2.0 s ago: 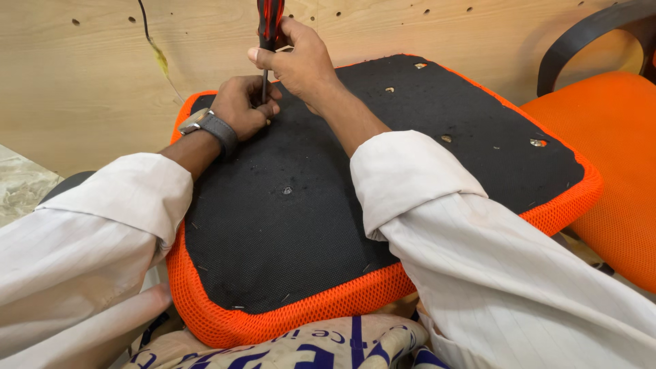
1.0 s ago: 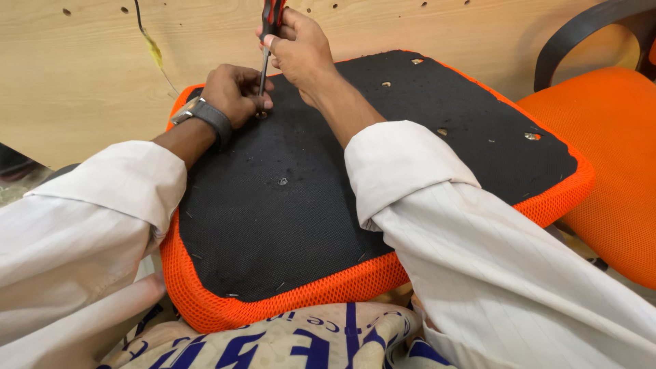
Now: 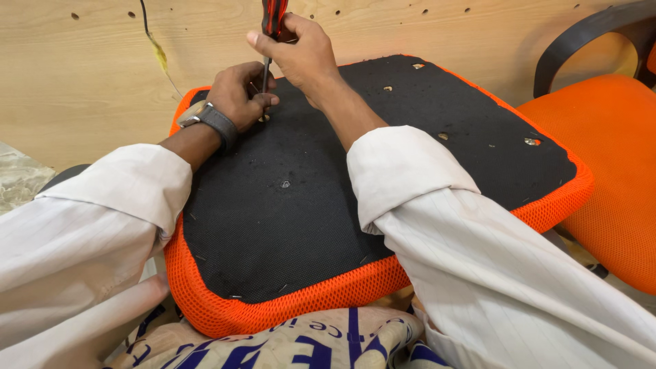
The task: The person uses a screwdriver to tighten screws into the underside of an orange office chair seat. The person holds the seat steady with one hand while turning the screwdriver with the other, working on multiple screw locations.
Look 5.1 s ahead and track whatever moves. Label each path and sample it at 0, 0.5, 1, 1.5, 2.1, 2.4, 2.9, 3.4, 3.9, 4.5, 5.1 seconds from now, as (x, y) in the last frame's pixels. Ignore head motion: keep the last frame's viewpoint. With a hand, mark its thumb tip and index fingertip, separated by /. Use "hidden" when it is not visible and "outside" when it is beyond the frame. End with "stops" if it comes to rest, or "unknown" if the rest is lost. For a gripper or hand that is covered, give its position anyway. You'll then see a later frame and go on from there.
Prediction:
red and black screwdriver: (271, 35) (276, 38) (278, 35) (279, 36) (289, 39) (280, 37) (279, 36) (285, 35) stops
right hand: (252, 39)/(265, 39) (253, 45)/(274, 35) (254, 49)/(274, 36) (255, 53)/(277, 51) (260, 49)/(288, 58) (274, 37)/(281, 6) (269, 41)/(271, 22) (272, 42)/(278, 15) (271, 36)/(271, 17) (268, 33)/(278, 11) (275, 44)/(278, 29)

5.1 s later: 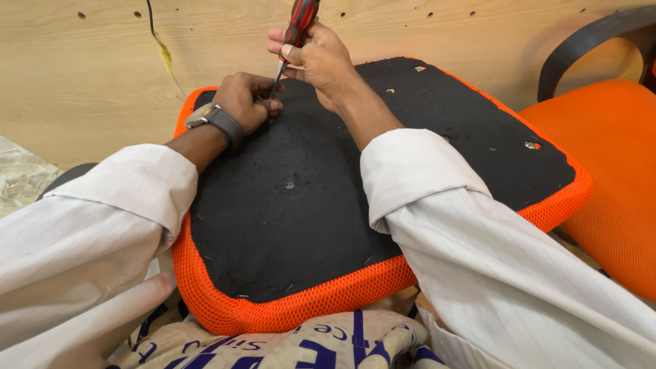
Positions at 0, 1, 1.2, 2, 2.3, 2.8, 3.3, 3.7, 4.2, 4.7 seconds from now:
red and black screwdriver: (292, 40) (292, 38) (294, 38) (288, 38) (284, 40) (281, 42) (273, 40) (280, 41) stops
right hand: (281, 47)/(284, 33) (278, 43)/(287, 41) (280, 41)/(290, 39) (278, 44)/(283, 35) (267, 52)/(286, 44) (268, 53)/(280, 37) (265, 51)/(273, 25) (274, 50)/(271, 35) (265, 57)/(272, 34) (275, 55)/(271, 37)

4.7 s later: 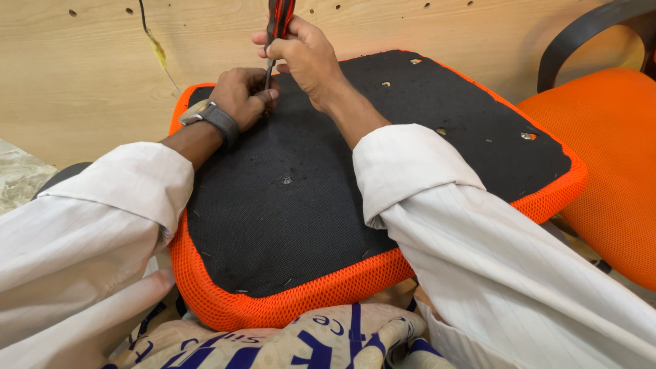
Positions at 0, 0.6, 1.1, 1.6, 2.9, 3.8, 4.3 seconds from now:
left hand: (272, 93)/(273, 92) (274, 95)/(274, 88) (277, 96)/(270, 93) (273, 97)/(271, 91) (271, 102)/(273, 97) (270, 105)/(272, 98) (274, 106)/(270, 98)
right hand: (269, 50)/(264, 32) (263, 45)/(264, 37) (251, 48)/(263, 36) (248, 54)/(265, 47) (252, 51)/(269, 52) (250, 34)/(262, 45) (247, 44)/(266, 37)

